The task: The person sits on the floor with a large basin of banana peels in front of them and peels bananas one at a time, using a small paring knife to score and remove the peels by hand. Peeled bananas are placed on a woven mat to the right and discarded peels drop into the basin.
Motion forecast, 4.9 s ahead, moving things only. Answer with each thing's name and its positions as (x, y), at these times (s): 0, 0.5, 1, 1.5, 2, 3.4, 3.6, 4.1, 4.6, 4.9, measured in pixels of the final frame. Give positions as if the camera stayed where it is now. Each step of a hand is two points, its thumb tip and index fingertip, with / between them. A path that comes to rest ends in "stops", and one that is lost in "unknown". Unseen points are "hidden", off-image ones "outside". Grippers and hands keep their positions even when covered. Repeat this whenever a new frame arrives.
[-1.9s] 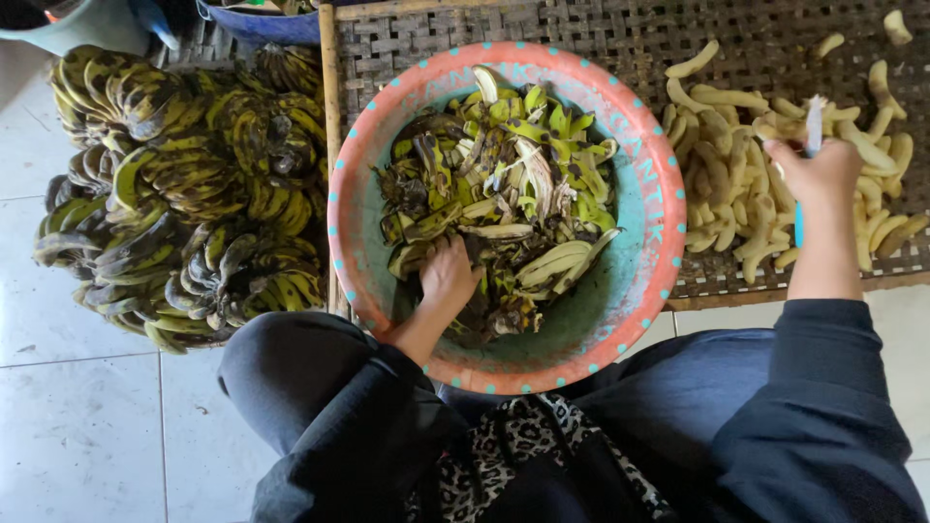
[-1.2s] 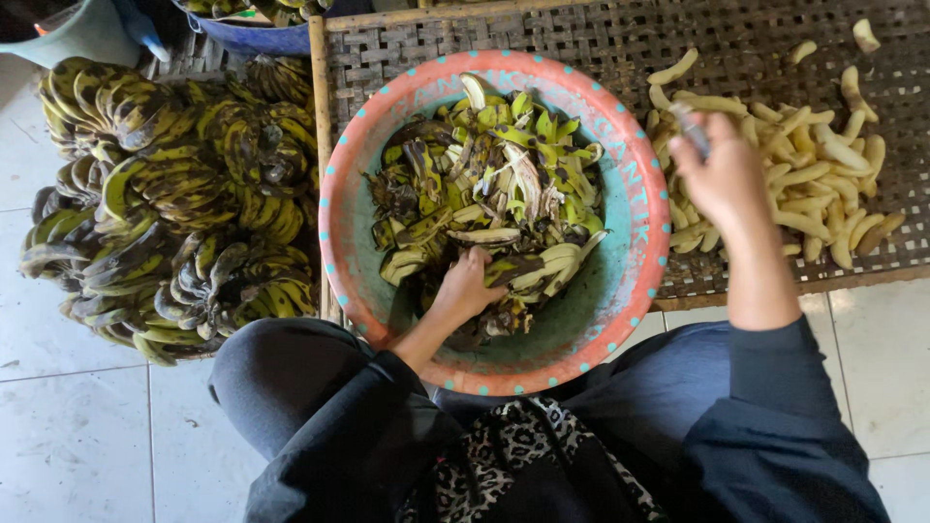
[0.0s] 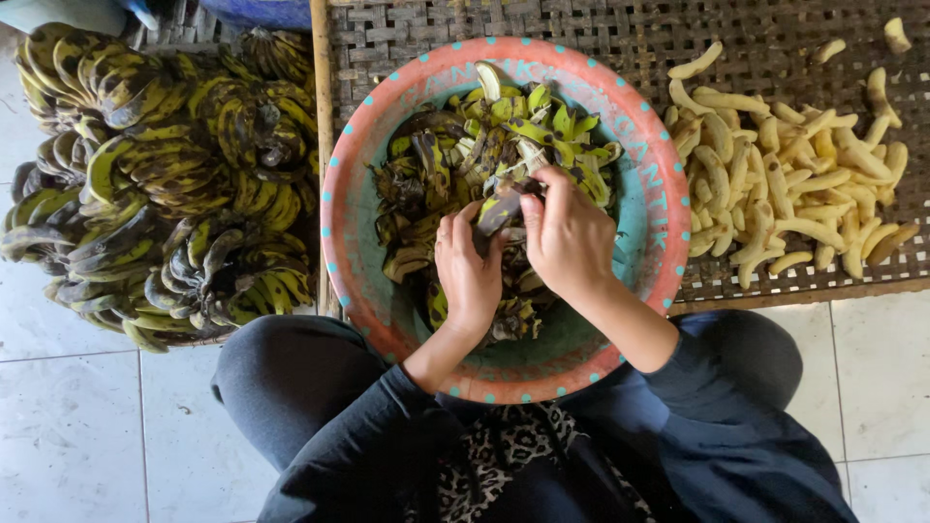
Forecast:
paring knife with blue handle: (548, 197) (529, 189) (510, 181) (512, 201) hidden (463, 240) (452, 234) (459, 191) (506, 153) (454, 221)
dark-skinned banana: (501, 211) (483, 192) (480, 193) (471, 208) (402, 180) (419, 194) (422, 189) (438, 195) (426, 223) (414, 206)
left hand: (504, 230)/(477, 200) (482, 217)/(448, 184) (453, 210)/(463, 170) (450, 225)/(456, 186) (387, 186)/(399, 150) (399, 188)/(427, 182) (400, 183)/(432, 180) (430, 199)/(448, 193) (418, 222)/(439, 212) (405, 212)/(420, 190)
right hand: (529, 192)/(540, 172) (521, 182)/(524, 161) (520, 186)/(521, 181) (527, 198)/(513, 204) (524, 198)/(533, 204) (460, 251)/(445, 215) (454, 245)/(437, 214) (482, 200)/(473, 183) (514, 198)/(517, 165) (462, 229)/(463, 210)

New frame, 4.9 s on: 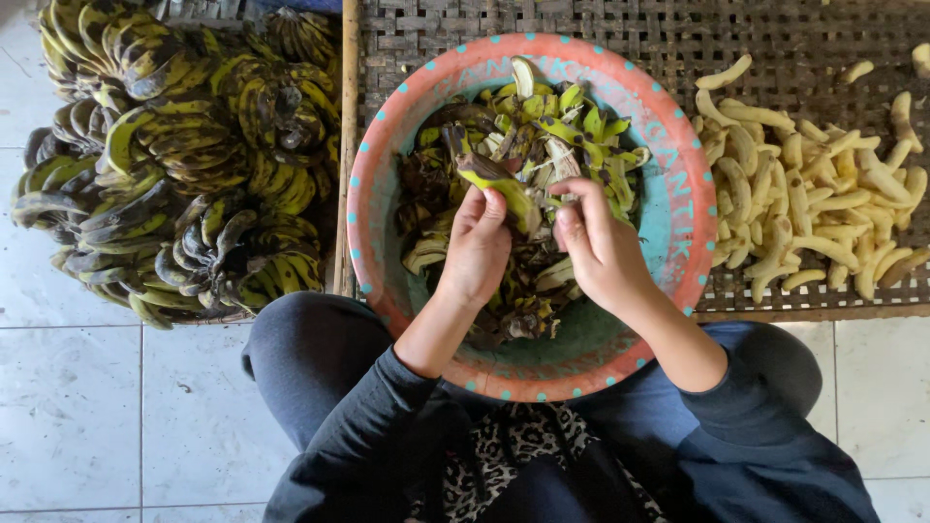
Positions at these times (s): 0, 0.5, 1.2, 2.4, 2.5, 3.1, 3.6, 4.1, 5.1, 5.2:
paring knife with blue handle: (552, 202) (545, 179) (542, 173) (574, 180) (576, 184) (620, 174) (574, 190) (584, 174) (606, 219) (615, 216)
dark-skinned banana: (501, 185) (509, 167) (512, 171) (528, 165) (522, 168) (475, 192) (525, 193) (522, 187) (527, 167) (531, 163)
left hand: (493, 190)/(508, 167) (491, 173)/(518, 148) (506, 180)/(518, 135) (531, 182)/(519, 160) (521, 175)/(517, 156) (479, 180)/(478, 156) (509, 184)/(515, 163) (541, 195)/(500, 167) (519, 165)/(521, 156) (528, 163)/(524, 152)
right hand: (562, 211)/(561, 190) (561, 181)/(546, 176) (558, 178)/(548, 165) (539, 205)/(555, 174) (534, 204)/(552, 180) (576, 181)/(587, 173) (534, 190)/(542, 183) (552, 179)/(550, 180) (572, 228)/(580, 193) (579, 212)/(584, 189)

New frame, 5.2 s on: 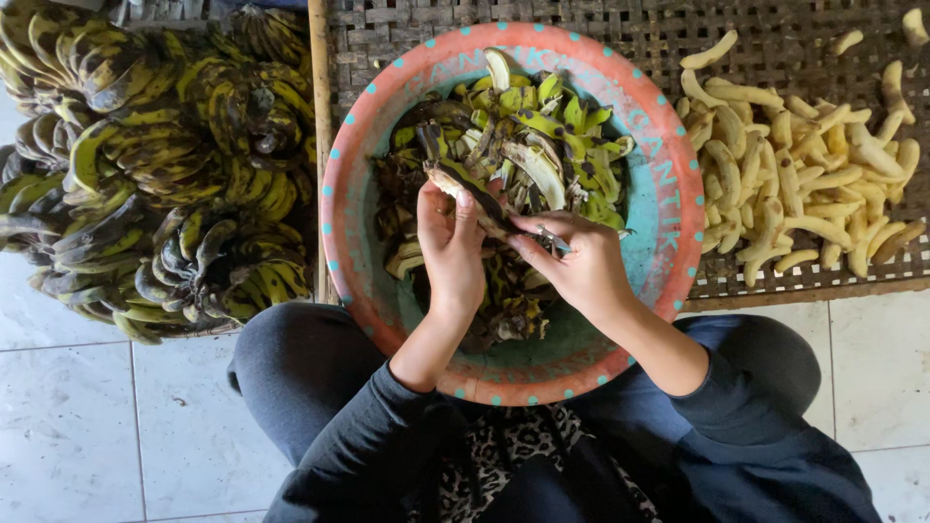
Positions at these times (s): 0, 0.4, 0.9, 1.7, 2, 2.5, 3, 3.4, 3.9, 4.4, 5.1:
paring knife with blue handle: (549, 243) (515, 239) (501, 255) (494, 255) (490, 263) (500, 260) (641, 200) (542, 217) (505, 225) (494, 217) (536, 181)
dark-skinned banana: (468, 193) (474, 223) (466, 231) (472, 224) (470, 227) (480, 248) (497, 258) (493, 254) (479, 229) (472, 233) (469, 259)
left hand: (464, 194)/(462, 182) (473, 212)/(480, 192) (450, 213)/(477, 202) (462, 208)/(472, 177) (462, 212)/(470, 182) (477, 225)/(486, 190) (496, 252)/(508, 215) (495, 251)/(505, 219) (485, 234)/(493, 194) (473, 237)/(490, 203) (476, 247)/(484, 204)
right hand: (515, 240)/(519, 217) (520, 236)/(519, 219) (495, 263)/(504, 217) (496, 280)/(468, 264) (492, 278)/(477, 245) (492, 261)/(487, 250) (581, 192)/(584, 191) (519, 214)/(517, 183) (510, 228)/(503, 189) (494, 219)/(493, 184) (535, 188)/(534, 168)

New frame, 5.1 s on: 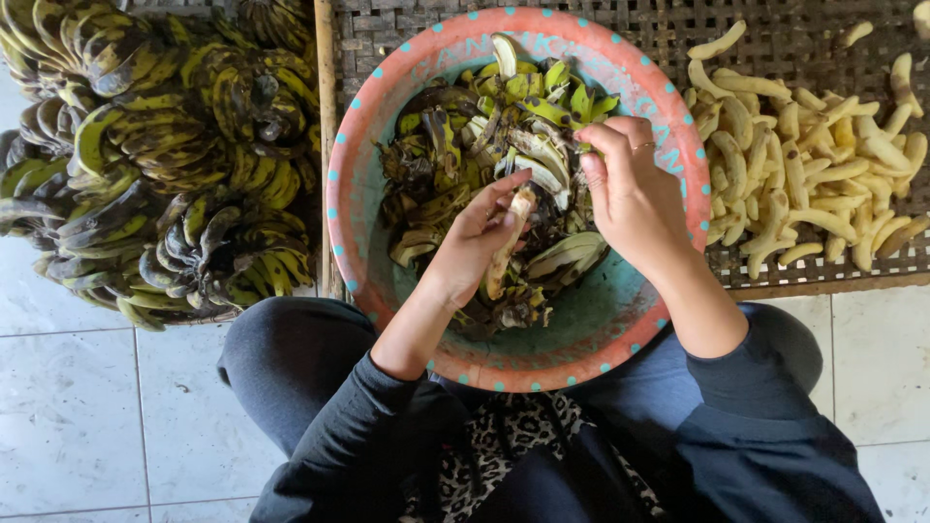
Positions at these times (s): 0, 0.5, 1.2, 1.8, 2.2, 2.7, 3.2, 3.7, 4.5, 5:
paring knife with blue handle: (589, 150) (541, 221) (799, 150) (733, 133) (695, 150) (611, 132) (571, 146) (552, 166) (523, 196) (606, 187)
dark-skinned banana: (509, 235) (511, 212) hidden hidden hidden hidden hidden hidden hidden hidden
green banana with dark patches: hidden hidden hidden (494, 171) (477, 175) (477, 175) (483, 181) (519, 173) (505, 179) (506, 205)
small bunch of green bananas: hidden hidden hidden (514, 140) (499, 122) stops
left hand: (516, 222)/(525, 177) (504, 208)/(504, 179) (493, 270)/(482, 244) (456, 93)/(432, 80) (411, 146)/(388, 93) (439, 219)/(456, 207) (470, 198)/(463, 170) (516, 199)/(496, 179) (491, 196)/(493, 161) (509, 204)/(521, 171)
right hand: (587, 157)/(587, 135) (519, 249)/(533, 241) (763, 156)/(780, 174) (709, 136)/(720, 129) (676, 161)/(698, 145) (606, 172)/(624, 142) (579, 172)/(581, 165) (562, 180)/(549, 129) (537, 209)/(547, 181) (589, 198)/(584, 178)

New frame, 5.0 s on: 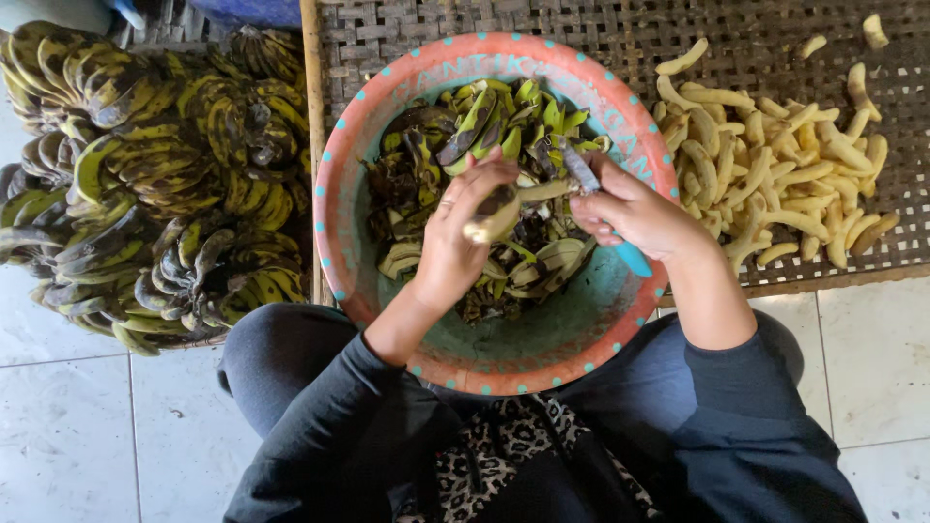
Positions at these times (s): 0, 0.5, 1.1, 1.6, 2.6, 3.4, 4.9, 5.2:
paring knife with blue handle: (593, 192) (548, 194) (512, 219) (517, 226) (540, 191) (543, 184) (589, 159) (574, 153)
green banana with dark patches: (496, 212) (438, 160) (457, 179) (471, 177) (476, 165) (478, 167) (539, 190) (519, 194)
left hand: (499, 211)/(508, 177) (418, 152)/(446, 136) (439, 171)/(467, 172) (464, 168)/(496, 159) (464, 177)/(478, 136) (478, 185)/(497, 141) (537, 220)/(535, 164) (543, 221)/(511, 167)
right hand: (577, 203)/(572, 184) (547, 217)/(557, 172) (516, 225)/(505, 186) (535, 231)/(518, 207) (550, 201)/(539, 169) (559, 185)/(546, 175) (567, 155)/(561, 154) (552, 167)/(545, 165)

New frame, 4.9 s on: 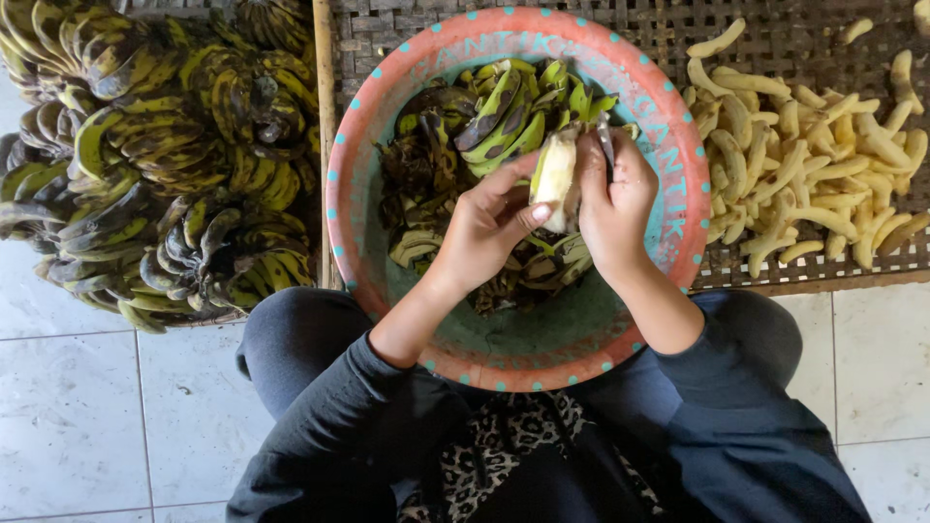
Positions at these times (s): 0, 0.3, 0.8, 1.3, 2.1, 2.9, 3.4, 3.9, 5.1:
paring knife with blue handle: (607, 148) (591, 140) (621, 119) (636, 147) (598, 136) (819, 85) (710, 130) (571, 187) (523, 239)
green banana with dark patches: (554, 177) (532, 180) (532, 197) (496, 167) (556, 149) (776, 115) hidden hidden hidden
green banana with dark tip: hidden hidden hidden hidden (513, 182) (514, 158) (528, 193) (543, 206) (478, 184)
wide opened banana peel: hidden (559, 203) (580, 193) (585, 225) hidden (546, 178) stops
left hand: (551, 209)/(551, 152) (557, 210)/(526, 153) (538, 193)/(533, 147) (489, 157)/(482, 106) (524, 209)/(516, 164) (493, 154)/(508, 138) (544, 201)/(538, 181) (564, 233)/(557, 208) (448, 146)/(475, 160)
right hand: (585, 142)/(579, 141) (568, 154)/(561, 152) (610, 127)/(577, 132) (626, 154)/(610, 167) (573, 170)/(596, 145) (769, 108)/(793, 108) (603, 182)/(602, 137) (573, 199)/(581, 170) (523, 243)/(512, 207)

